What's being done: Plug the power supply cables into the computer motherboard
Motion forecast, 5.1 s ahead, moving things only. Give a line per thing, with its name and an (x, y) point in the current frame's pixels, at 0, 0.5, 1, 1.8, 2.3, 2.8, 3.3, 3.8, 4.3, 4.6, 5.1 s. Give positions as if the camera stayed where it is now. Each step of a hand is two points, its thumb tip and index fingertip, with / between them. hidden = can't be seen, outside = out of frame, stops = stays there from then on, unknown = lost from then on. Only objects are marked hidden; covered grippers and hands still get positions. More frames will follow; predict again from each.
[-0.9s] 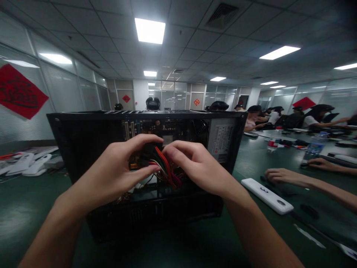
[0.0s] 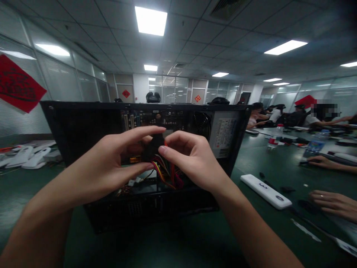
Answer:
multicolored power cable bundle with connector: (162, 165) (163, 166) (164, 157) (162, 161) (172, 165) (177, 167) (175, 169) (177, 170) (177, 174) (175, 173) (171, 174)
left hand: (154, 167)/(160, 131) (157, 168)/(162, 132) (156, 163)/(160, 134) (159, 173)/(166, 145) (161, 174)/(167, 148) (159, 173)/(162, 149) (159, 155)/(161, 151) (160, 161)/(160, 161) stops
right hand: (156, 150)/(160, 152) (159, 145)/(161, 147) (151, 160)/(155, 150) (155, 165)/(154, 138) (160, 165)/(153, 139) (164, 165)/(150, 161) (167, 154)/(160, 151) (177, 165)/(173, 163) (172, 167)/(170, 164) (172, 167)/(169, 163) (171, 166)/(166, 164)

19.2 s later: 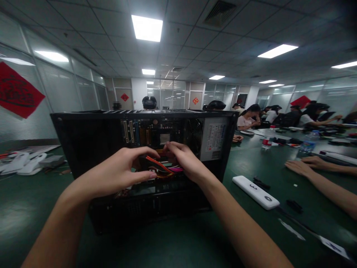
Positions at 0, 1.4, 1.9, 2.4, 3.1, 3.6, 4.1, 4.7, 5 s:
multicolored power cable bundle with connector: (162, 167) (170, 170) (174, 178) (174, 169) (172, 178) (170, 176) (174, 170) (167, 174) (165, 177)
left hand: (159, 173)/(162, 158) (163, 170)/(167, 149) (167, 182)/(174, 150) (164, 180)/(171, 158) (163, 186)/(170, 157) (158, 182)/(166, 159) (163, 159)/(167, 150) (159, 165)/(160, 164) (159, 166)/(162, 165)
right hand: (164, 142)/(164, 153) (163, 152)/(155, 148) (164, 161)/(160, 136) (161, 177)/(157, 143) (166, 172)/(154, 146) (163, 175)/(152, 173) (170, 156)/(162, 152) (177, 167)/(173, 164) (175, 169)/(172, 167)

